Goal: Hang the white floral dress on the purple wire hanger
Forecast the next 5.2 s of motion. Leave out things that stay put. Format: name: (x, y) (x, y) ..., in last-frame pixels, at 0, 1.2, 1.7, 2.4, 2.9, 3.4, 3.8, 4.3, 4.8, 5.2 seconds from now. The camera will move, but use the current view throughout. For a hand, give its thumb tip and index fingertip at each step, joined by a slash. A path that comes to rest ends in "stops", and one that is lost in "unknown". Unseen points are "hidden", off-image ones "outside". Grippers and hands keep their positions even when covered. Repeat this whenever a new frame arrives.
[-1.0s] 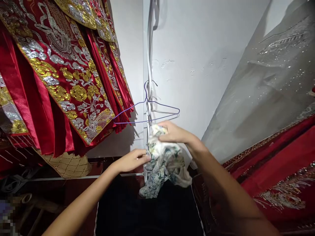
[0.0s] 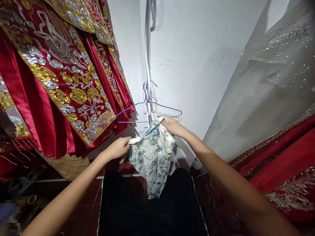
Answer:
white floral dress: (153, 156) (149, 154) (157, 149) (154, 143) (146, 157) (148, 167) (154, 145) (156, 145) (154, 146) (156, 150)
purple wire hanger: (148, 110) (155, 114) (152, 111) (146, 109) (128, 120) (141, 142) (154, 105) (156, 110) stops
left hand: (129, 145)/(131, 147) (129, 116)/(131, 118) (119, 113)/(119, 113) (122, 113)/(123, 110) (127, 110)/(132, 116) (135, 133)/(134, 134) (146, 141)/(148, 133) (157, 159)/(159, 161) (153, 122)/(141, 119) (159, 120)/(152, 115)
right hand: (162, 120)/(158, 118) (173, 133)/(167, 128) (194, 120)/(193, 123) (194, 106)/(184, 113) (162, 134)/(155, 141) (174, 139)/(177, 147) (186, 108)/(183, 110) (190, 141)/(189, 138) (156, 162)/(157, 166) (166, 128)/(164, 120)

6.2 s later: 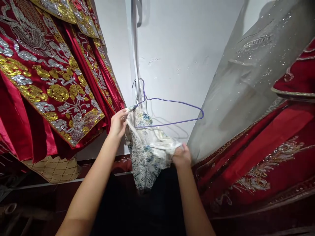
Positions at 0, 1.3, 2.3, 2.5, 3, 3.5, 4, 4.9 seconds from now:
white floral dress: (148, 152) (138, 157) (149, 151) (149, 151) (150, 144) (143, 143) (138, 153) (140, 142)
purple wire hanger: (155, 111) (142, 108) (149, 109) (145, 111) (143, 107) (140, 108) (127, 114) (135, 103)
left hand: (128, 114)/(126, 112) (124, 158)/(116, 164) (117, 117)/(119, 121) (118, 117)/(116, 122) (115, 114)/(115, 112) (117, 112)/(117, 117) (129, 112)/(137, 119) (132, 140)/(136, 130)

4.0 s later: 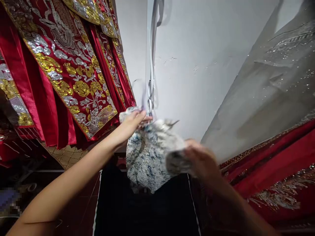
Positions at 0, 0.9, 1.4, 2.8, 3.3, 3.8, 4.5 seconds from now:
white floral dress: (150, 152) (151, 142) (152, 142) (153, 146) (161, 147) (157, 155) (150, 173)
purple wire hanger: (143, 113) (150, 102) (152, 109) (152, 109) (158, 113) stops
left hand: (145, 111)/(151, 118) (143, 138)/(148, 130) (153, 156)/(154, 160) (152, 129)/(148, 126) (146, 115)/(138, 107) unknown
right hand: (185, 150)/(180, 153) (189, 104)/(188, 107) (187, 134)/(190, 129) (159, 111)/(156, 113) (207, 137)/(207, 140) (169, 152)/(170, 149) (149, 154)/(146, 151)

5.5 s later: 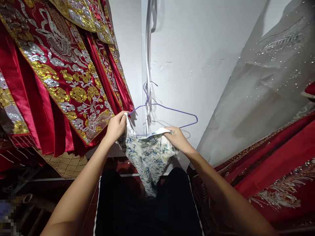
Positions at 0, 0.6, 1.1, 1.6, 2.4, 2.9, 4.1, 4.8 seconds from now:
white floral dress: (148, 154) (159, 145) (149, 148) (150, 165) (151, 144) (149, 148) (151, 144) (155, 149)
purple wire hanger: (154, 116) (150, 110) (147, 111) (127, 128) (164, 107) (154, 113) stops
left hand: (126, 116)/(130, 114) (126, 111)/(122, 114) (117, 112)/(115, 111) (128, 116)/(130, 120) (121, 131)/(131, 131) (129, 148)/(132, 146) (150, 163)/(149, 162) (150, 123)/(151, 118)
right hand: (164, 133)/(163, 137) (191, 115)/(190, 120) (193, 115)/(180, 125) (168, 144)/(157, 141) (180, 127)/(187, 110) (176, 144)/(175, 140) (151, 161)/(151, 168) (158, 119)/(156, 125)

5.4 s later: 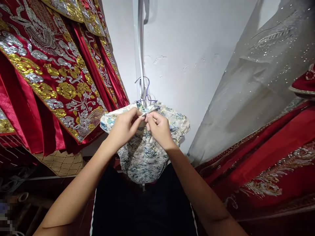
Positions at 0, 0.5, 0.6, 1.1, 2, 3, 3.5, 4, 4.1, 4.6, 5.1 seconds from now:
white floral dress: (145, 143) (140, 139) (145, 139) (149, 170) (140, 158) (140, 154) (154, 145) (147, 142) (145, 141) (138, 162) (132, 167)
purple wire hanger: (147, 106) (147, 106) (147, 106) (147, 106) (147, 106) (150, 109) (145, 106) (144, 107) (144, 106) (125, 129) (118, 145)
left hand: (144, 118)/(143, 119) (104, 129)/(106, 133) (116, 140)/(116, 143) (147, 148)/(148, 148) (114, 157)/(114, 160) (127, 113)/(131, 106) (120, 107)/(121, 108) (113, 111)/(114, 116) (115, 109)/(117, 111) (133, 122)/(137, 125) (119, 131)/(118, 138)
right hand: (147, 114)/(146, 123) (148, 150)/(148, 156) (148, 155)/(149, 162) (154, 149)/(145, 152) (161, 131)/(161, 133) (165, 139)/(159, 122) unknown

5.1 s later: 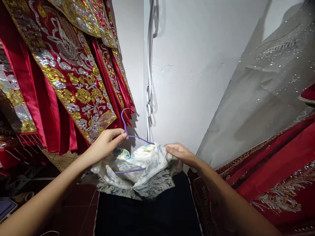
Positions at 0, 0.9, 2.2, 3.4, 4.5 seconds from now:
white floral dress: (140, 170) (150, 145) (151, 148) (149, 157) (160, 168)
purple wire hanger: (130, 147) (151, 114) (149, 109) (156, 114) (147, 114)
left hand: (129, 134)/(127, 141) (150, 159)/(154, 165) (156, 121)/(151, 115) (135, 120)/(135, 117) unknown
right hand: (165, 146)/(167, 156) (192, 115)/(188, 118) (161, 124)/(159, 115) (178, 157)/(173, 155) (163, 149)/(160, 149)

